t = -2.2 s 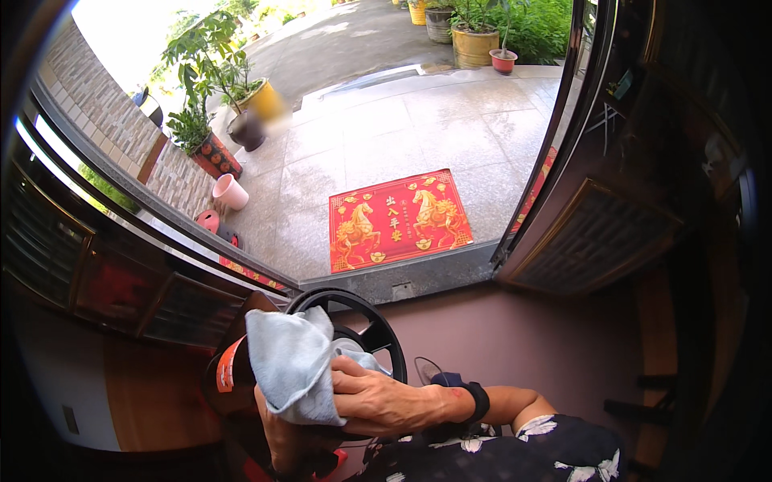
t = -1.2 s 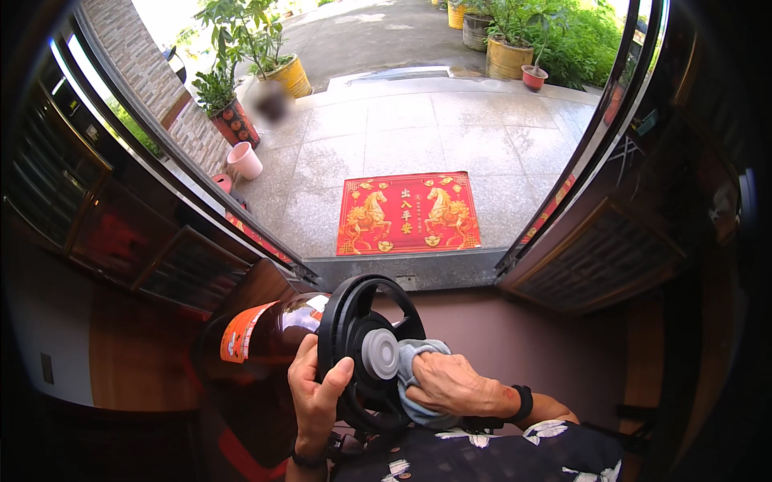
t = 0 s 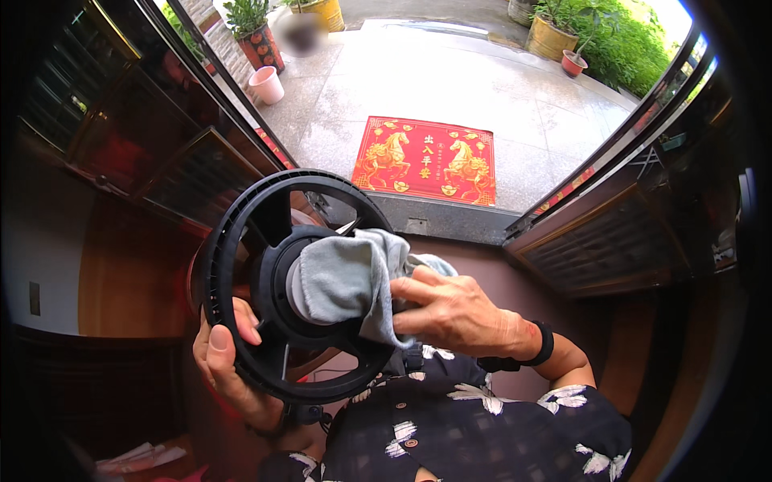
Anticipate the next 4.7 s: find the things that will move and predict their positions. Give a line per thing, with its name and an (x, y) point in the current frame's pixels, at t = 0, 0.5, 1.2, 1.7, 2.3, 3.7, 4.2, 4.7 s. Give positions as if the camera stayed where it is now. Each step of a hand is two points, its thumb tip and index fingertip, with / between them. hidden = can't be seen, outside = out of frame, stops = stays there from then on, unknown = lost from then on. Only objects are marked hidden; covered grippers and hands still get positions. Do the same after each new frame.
light blue-grey cloth: (358, 280) (315, 279) (381, 300) (305, 281) (358, 313) (351, 331) (331, 318) (325, 328)
brown plastic keg with black handle ring: (275, 280) (249, 288) (264, 285) (253, 282) (256, 284) (247, 322) (253, 325) (252, 347)
left hand: (212, 330)/(251, 331) (251, 348)/(277, 348) (265, 323)/(286, 332) (260, 334)/(282, 339) (315, 329)/(320, 332) (293, 337)/(295, 351) (300, 363)/(323, 374) (347, 367)/(350, 364)
right hand: (413, 327)/(402, 323) (328, 333)/(307, 313) (368, 355)/(362, 337) (312, 345)/(291, 310) (363, 306)/(346, 288) (347, 311)/(332, 309) (318, 297)/(310, 297) (303, 319)/(290, 317)

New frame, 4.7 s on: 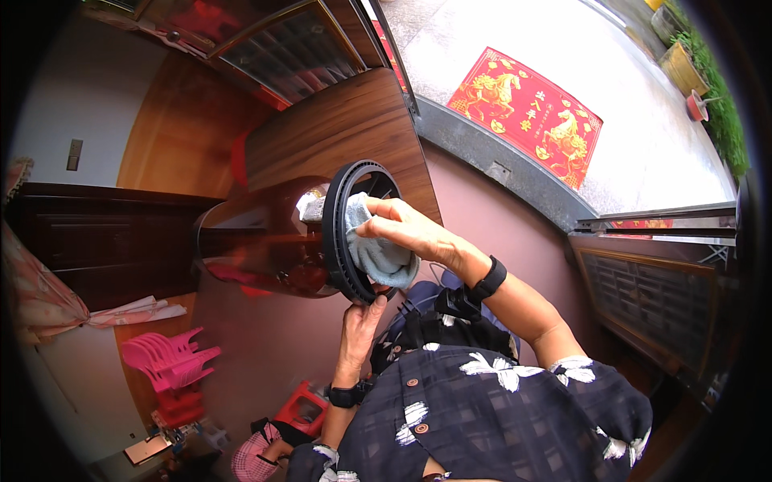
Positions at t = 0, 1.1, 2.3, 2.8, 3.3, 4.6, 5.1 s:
light blue-grey cloth: (379, 248) (400, 246) (342, 300) (413, 344) (429, 452) (530, 461) (517, 467)
brown plastic keg with black handle ring: (289, 237) (297, 243) (288, 343) (377, 414) (428, 481) outside (550, 440)
left hand: (381, 294)/(384, 290) (360, 182)/(367, 193) (269, 398)/(317, 402) (372, 426)/(400, 422) (428, 481)/(440, 471) outside (568, 431)/(565, 427)
right hand: (360, 231)/(344, 222) (369, 293)/(379, 263) (348, 312)/(325, 297) (420, 355)/(410, 350) (423, 460)/(418, 459) (533, 466)/(524, 456) (524, 473)/(507, 462)

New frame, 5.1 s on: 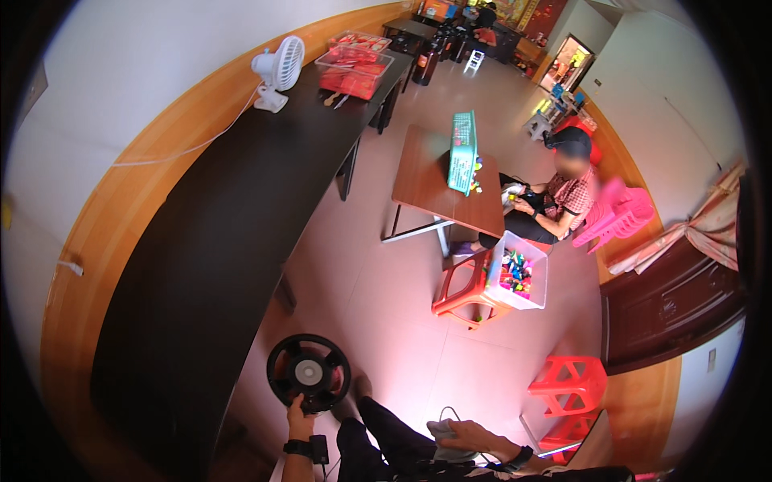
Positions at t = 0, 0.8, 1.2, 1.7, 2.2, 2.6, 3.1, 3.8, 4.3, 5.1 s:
light blue-grey cloth: (448, 439) (433, 420) (426, 418) (421, 427) (482, 429) (519, 435) (546, 429) (621, 358) (642, 320) (644, 246)
brown plastic keg with black handle ring: (309, 374) hidden hidden hidden (218, 355) stops
left hand: (293, 391)/(293, 387) (264, 406)/(251, 404) (267, 387)/(257, 382) (252, 384)/(245, 374) (351, 361)/(349, 354) (488, 362)/(484, 359) (563, 383)/(562, 383) (613, 363)/(619, 362) (636, 325)/(639, 323) (641, 251)/(642, 251)
right hand: (439, 438)/(446, 427) (423, 419)/(436, 404) (417, 419)/(429, 405) (417, 437)/(426, 424) (481, 433)/(485, 425) (518, 437)/(520, 437) (546, 426)/(546, 427) (625, 359)/(628, 351) (644, 322)/(647, 312) (645, 247)/(644, 240)

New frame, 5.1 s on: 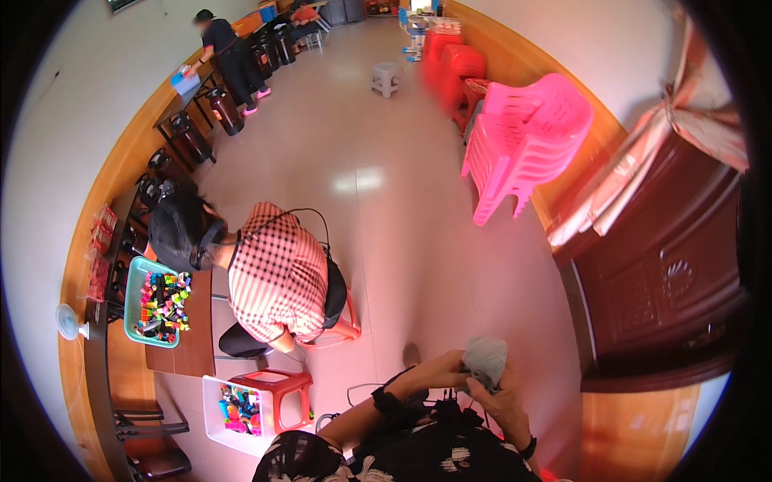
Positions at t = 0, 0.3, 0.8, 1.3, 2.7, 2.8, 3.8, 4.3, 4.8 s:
light blue-grey cloth: (484, 361) (479, 268) (454, 156) (400, 116) (274, 80) (271, 80) (199, 108) (185, 128) (189, 117)
left hand: (475, 375)/(487, 364) (474, 277)/(478, 275) (449, 161)/(445, 160) (386, 124)/(385, 119) (270, 82)/(273, 90) (267, 81)/(271, 90) (200, 90)/(205, 93) (171, 141)/(175, 146) (169, 191)/(168, 197)
right hand: (473, 379)/(472, 359) (480, 262)/(474, 256) (468, 147)/(464, 146) (409, 106)/(403, 107) (277, 72)/(277, 79) (273, 72)/(273, 79) (206, 110)/(205, 115) (195, 113)/(197, 116) (188, 114)/(193, 114)

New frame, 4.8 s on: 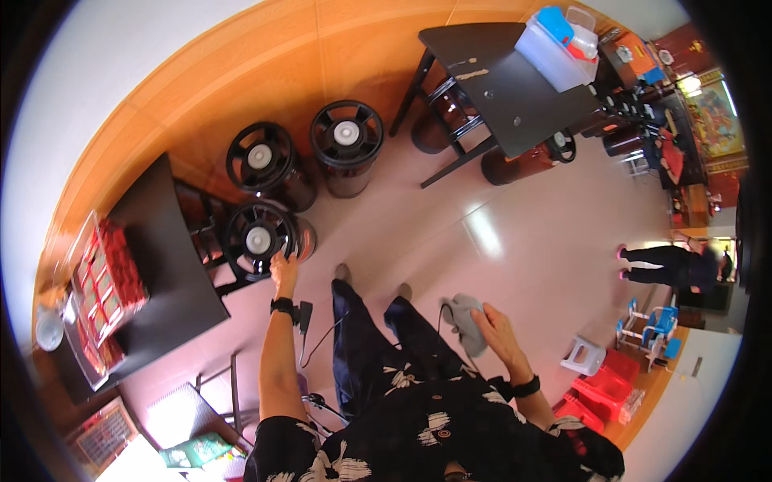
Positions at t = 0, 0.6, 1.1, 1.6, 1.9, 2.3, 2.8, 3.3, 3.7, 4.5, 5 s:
light blue-grey cloth: (464, 322) (431, 320) (440, 314) (472, 308) (479, 300) (480, 305) (487, 291) (609, 98) (408, 87) (424, 213) (415, 135)
brown plastic keg with black handle ring: (273, 240) (284, 243) (304, 241) (354, 219) (333, 176) (372, 101) (362, 67) (370, 81) (387, 139) (426, 110) (418, 114)
left hand: (293, 248)/(284, 245) (264, 268)/(265, 268) (288, 248)/(290, 251) (319, 217)/(314, 228) (217, 152)/(199, 175) (296, 16)/(236, 40) (276, 37)/(254, 47) (249, 34)/(294, 59) (255, 97)/(298, 132) (310, 91)/(353, 117) (296, 103)/(342, 108)
right hand: (475, 308)/(477, 318) (437, 335)/(442, 327) (445, 325)/(448, 320) (476, 313)/(477, 315) (482, 303)/(484, 303) (480, 312)/(482, 312) (494, 288)/(493, 280) (596, 153)/(584, 69) (362, 54)/(332, 1) (435, 182)/(472, 174) (371, 87)/(418, 30)

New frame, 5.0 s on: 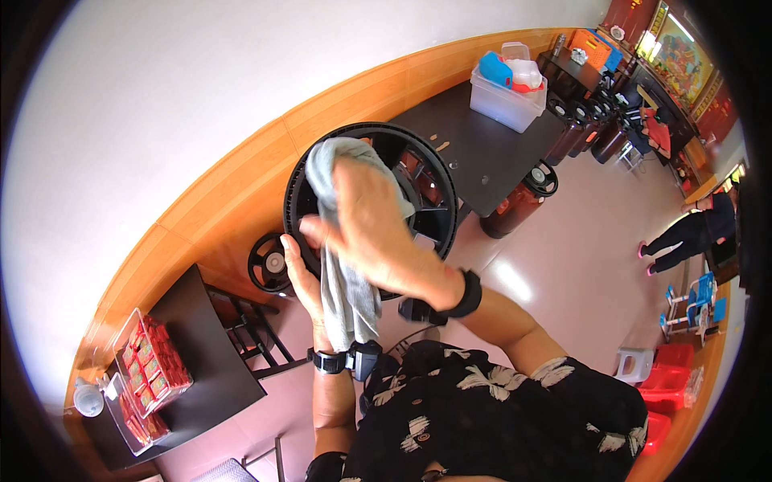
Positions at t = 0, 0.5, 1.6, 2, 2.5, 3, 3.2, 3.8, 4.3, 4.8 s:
light blue-grey cloth: (347, 241) (352, 256) (405, 205) (400, 213) (444, 207) (411, 264) (386, 281) (429, 237) (393, 169) (429, 200)
left hand: (281, 235)/(309, 232) (268, 237)/(295, 230) (269, 236)/(302, 252) (269, 237)/(301, 249) (272, 243)/(304, 256) (275, 231)/(306, 251) (299, 243)/(281, 240) (271, 229)/(302, 246) (288, 239)/(320, 248) (280, 241)/(314, 251)
right hand: (316, 220)/(330, 177) (327, 284)/(319, 261) (363, 187)/(366, 162) (360, 214)/(362, 178) (412, 205)/(415, 181) (382, 272)/(391, 250) (356, 294)/(360, 274) (422, 247)/(419, 232) (320, 192)/(316, 174) (432, 169)/(439, 151)

